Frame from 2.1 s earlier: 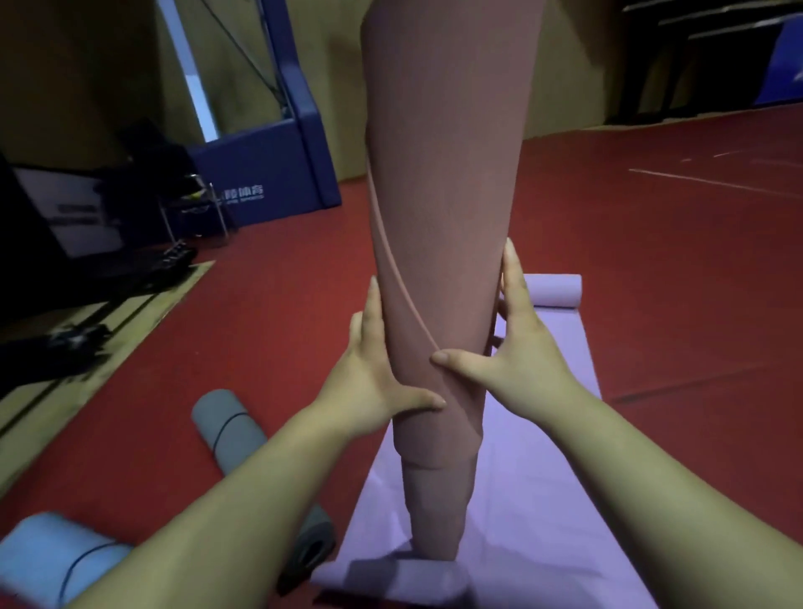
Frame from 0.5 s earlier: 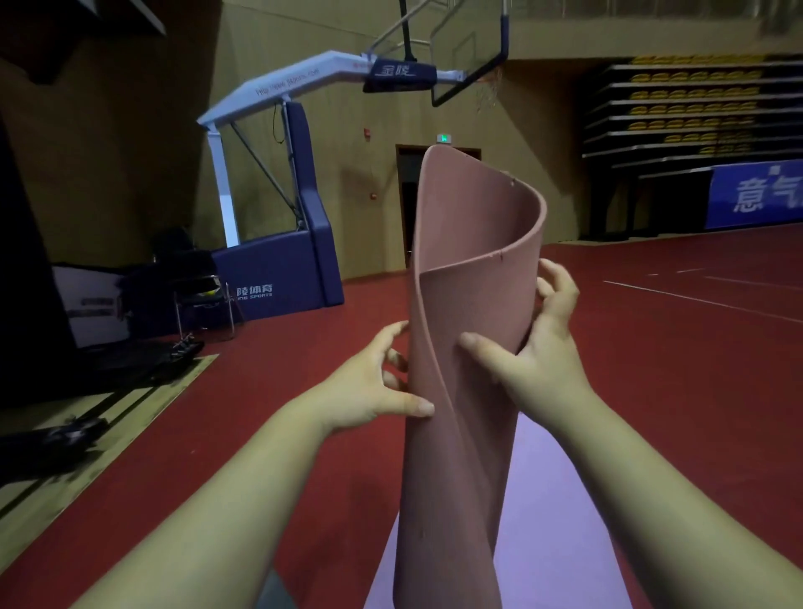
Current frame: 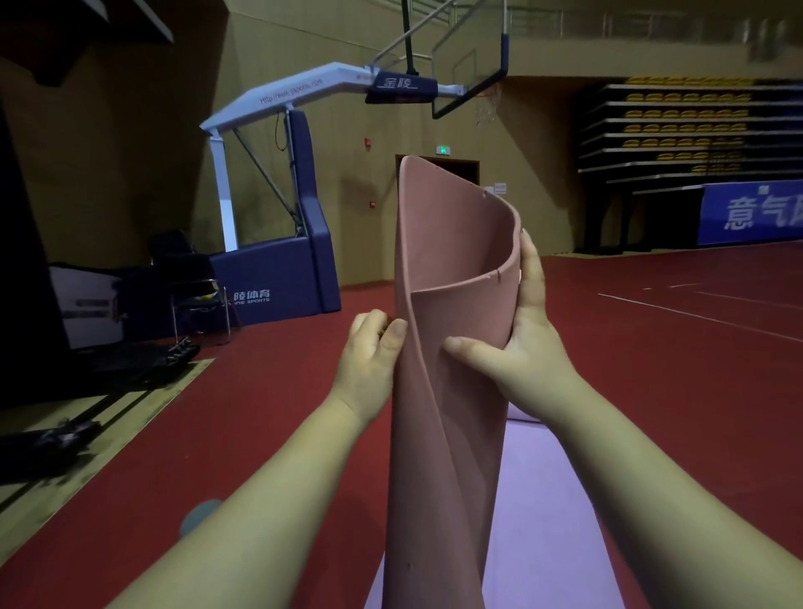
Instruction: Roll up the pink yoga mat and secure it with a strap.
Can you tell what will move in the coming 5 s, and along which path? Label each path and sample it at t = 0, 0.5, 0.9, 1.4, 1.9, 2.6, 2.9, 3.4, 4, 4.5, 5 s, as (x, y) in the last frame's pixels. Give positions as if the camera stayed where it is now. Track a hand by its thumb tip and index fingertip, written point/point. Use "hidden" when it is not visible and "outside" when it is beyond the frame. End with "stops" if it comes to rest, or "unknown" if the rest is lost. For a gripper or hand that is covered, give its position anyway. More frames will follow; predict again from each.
pink yoga mat: (452, 402) (457, 406) (450, 431) (449, 433) (448, 475) (445, 467) (443, 475) (442, 474) (414, 470) (414, 499) (413, 504)
left hand: (401, 314)/(394, 344) (414, 325)/(411, 311) (414, 376)/(392, 349) (447, 386)/(408, 348) (457, 432)/(395, 390) (457, 432)/(405, 387) (460, 442)/(397, 403) (453, 440)/(400, 390) (377, 328)/(373, 297) (358, 393)/(358, 367) (403, 419)/(368, 383)
right hand: (449, 343)/(521, 227) (473, 302)/(518, 234) (466, 339)/(504, 279) (476, 318)/(491, 284) (470, 357)/(474, 331) (478, 366)/(483, 338) (478, 370)/(477, 350) (465, 362)/(468, 347) (437, 386)/(439, 359) (433, 404)/(430, 380) (457, 402)/(440, 385)

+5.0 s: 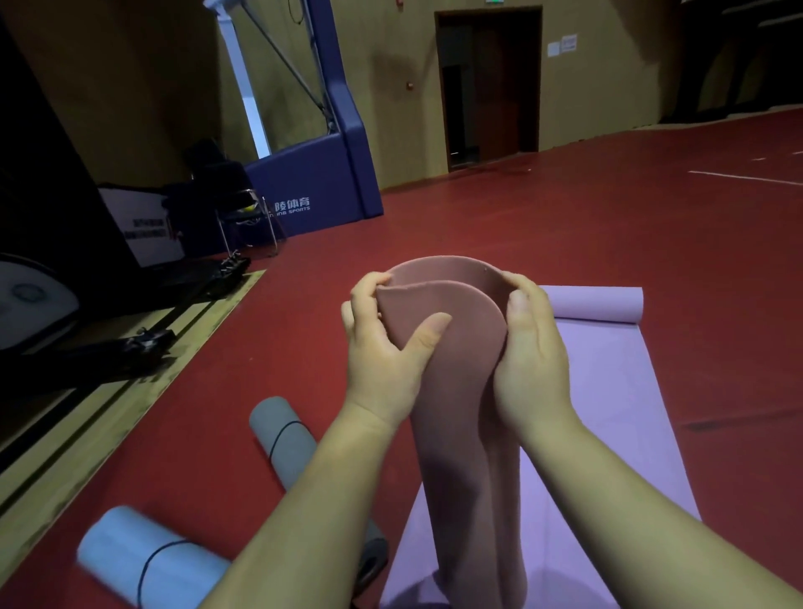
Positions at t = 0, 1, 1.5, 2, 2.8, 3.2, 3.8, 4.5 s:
pink yoga mat: (462, 427) (467, 445) (470, 449) (475, 446) (483, 448) (475, 442) (483, 352) (383, 460)
left hand: (446, 322)/(395, 275) (409, 326)/(424, 323) (441, 331)/(431, 341) (430, 339)/(424, 318) (484, 364)/(444, 367) (462, 408)/(447, 371) (467, 371)/(454, 340) (317, 571)/(299, 534)
right hand: (523, 296)/(497, 274) (506, 326)/(484, 310) (515, 324)/(486, 314) (506, 335)/(484, 321) (550, 307)/(530, 323) (509, 315)/(479, 328) (485, 355)/(484, 320) (377, 535)/(363, 504)

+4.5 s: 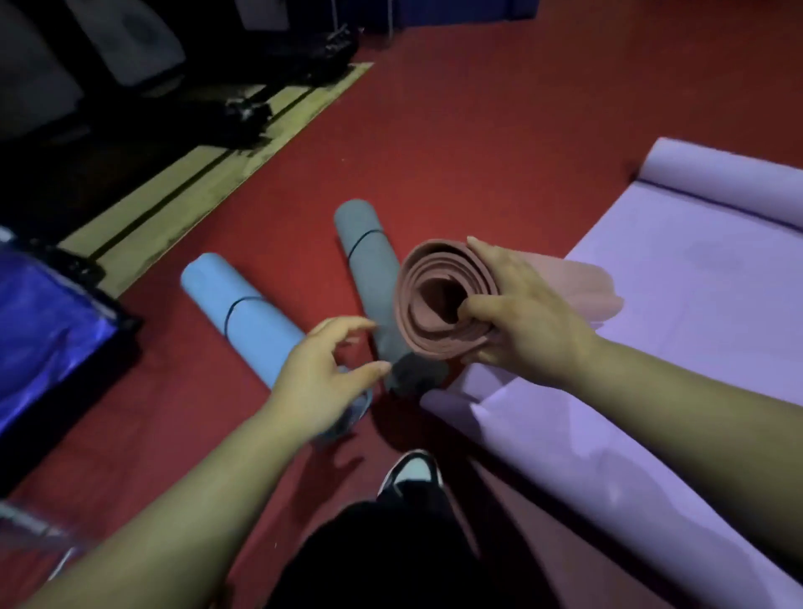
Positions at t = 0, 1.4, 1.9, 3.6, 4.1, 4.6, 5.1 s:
pink yoga mat: (502, 286) (358, 378) (418, 313) (481, 532) (526, 597) outside outside
black elastic strap: hidden (160, 568) (244, 362) (497, 184) (529, 218) (578, 271) (663, 254)
left hand: (394, 370)/(382, 327) (216, 543)/(223, 543) (227, 322)/(235, 332) (448, 148)/(462, 203) unknown
right hand: (467, 362)/(461, 325) (286, 469)/(279, 422) (378, 326)/(405, 282) (521, 552)/(641, 38) unknown

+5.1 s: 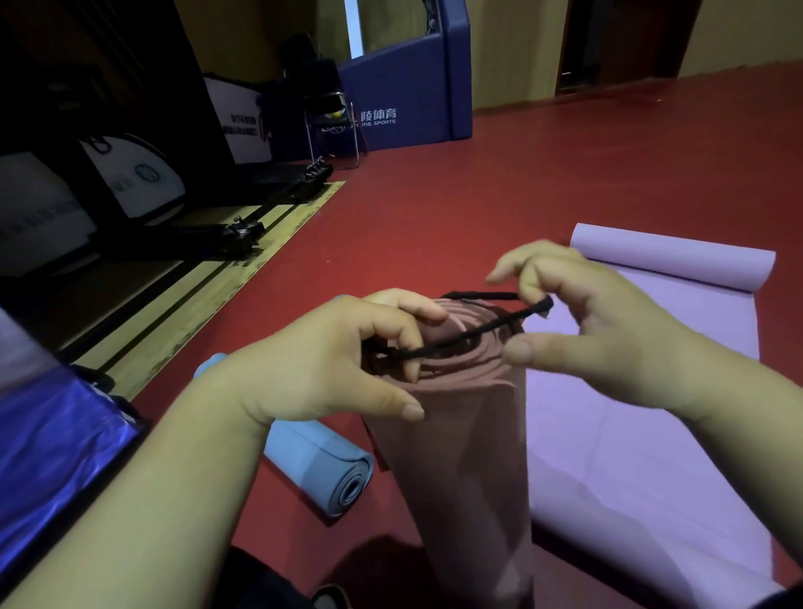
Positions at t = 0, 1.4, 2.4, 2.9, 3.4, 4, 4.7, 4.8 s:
pink yoga mat: (462, 452) (467, 436) (472, 433) (466, 431) (471, 431) (470, 431) (430, 417) (416, 414)
black elastic strap: (464, 329) (459, 310) (452, 307) (457, 339) (469, 379) (474, 464) (433, 416) (418, 404)
left hand: (423, 420)/(418, 382) (421, 336)/(377, 336) (449, 363)/(407, 310) (432, 398)/(407, 356) (438, 458)/(430, 402) (424, 540)/(420, 485) (432, 477)/(396, 431) (408, 471)/(382, 431)
right hand: (492, 359)/(539, 318) (483, 368)/(528, 327) (488, 336)/(491, 315) (487, 392)/(499, 357) (507, 440)/(512, 401) (542, 534)/(536, 488) (469, 468)/(466, 409) (452, 481)/(456, 420)

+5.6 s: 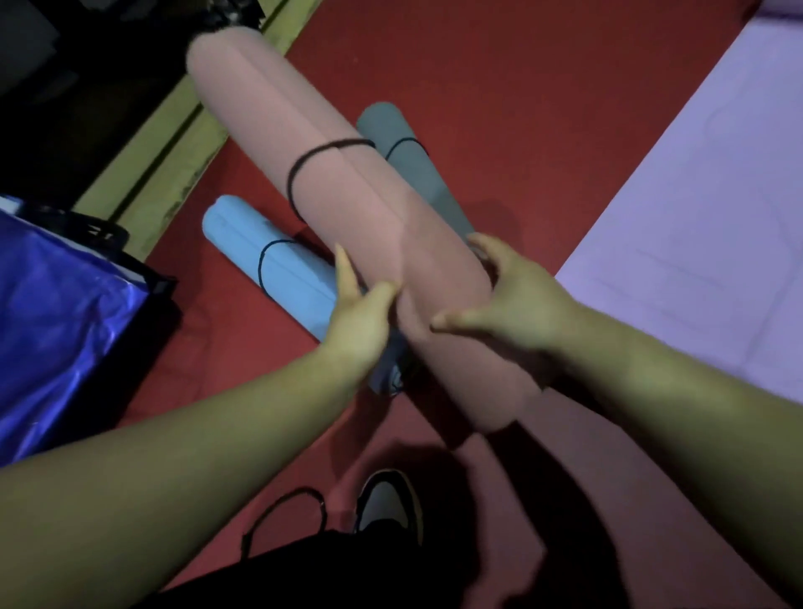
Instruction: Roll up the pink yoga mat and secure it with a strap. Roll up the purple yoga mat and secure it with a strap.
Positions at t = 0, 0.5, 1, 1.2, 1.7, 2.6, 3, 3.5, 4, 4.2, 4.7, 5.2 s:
pink yoga mat: (370, 226) (364, 228) (477, 315) stops
black elastic strap: (314, 156) (323, 176) (336, 181) (336, 181) hidden hidden hidden hidden hidden hidden hidden hidden
purple yoga mat: (709, 226) (709, 226) (709, 226) (709, 226) outside outside outside outside outside outside outside outside
left hand: (399, 279)/(339, 242) (404, 283)/(379, 264) (604, 327)/(591, 274) (705, 369)/(682, 329) (683, 454)/(667, 427) (705, 469)/(685, 457) (735, 475)/(725, 473) (757, 485)/(746, 494) (749, 513)/(699, 493) (743, 527)/(709, 498) (762, 517)/(723, 482) (755, 512)/(721, 486)
right hand: (435, 327)/(458, 240) (459, 325)/(460, 266) (730, 370)/(706, 314) outside/(794, 379) outside outside outside outside outside outside outside outside

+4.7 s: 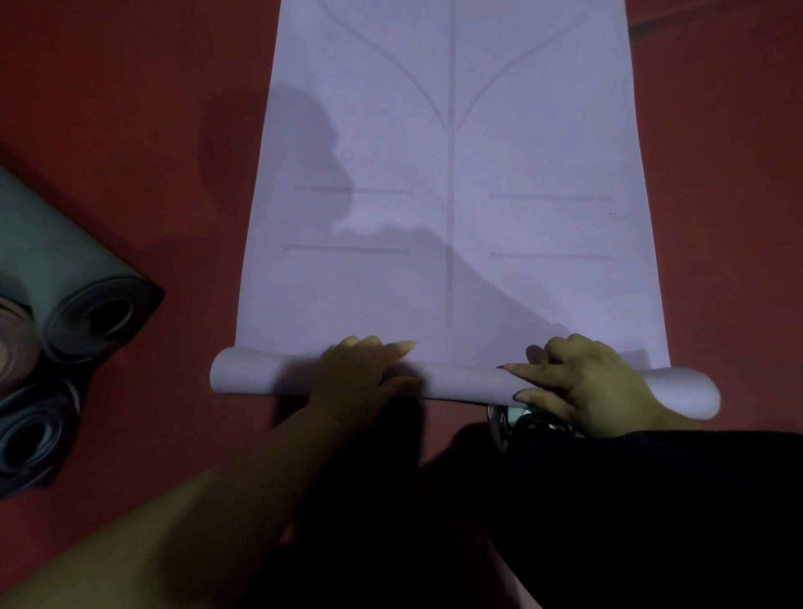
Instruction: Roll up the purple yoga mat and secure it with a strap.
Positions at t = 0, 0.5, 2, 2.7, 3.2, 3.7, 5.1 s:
purple yoga mat: (452, 226) (451, 228) (448, 213) (446, 211) (450, 204) (450, 194) (453, 183)
left hand: (417, 379)/(405, 354) (410, 379)/(404, 359) (398, 360)/(402, 334) (396, 347)/(393, 326) (400, 346)/(393, 327) (398, 332)/(401, 299) (384, 336)/(386, 299)
right hand: (522, 388)/(506, 363) (517, 387)/(506, 360) (512, 376)/(504, 335) (510, 346)/(499, 320) (508, 336)/(493, 316) (506, 343)/(500, 312) (509, 325)/(504, 294)

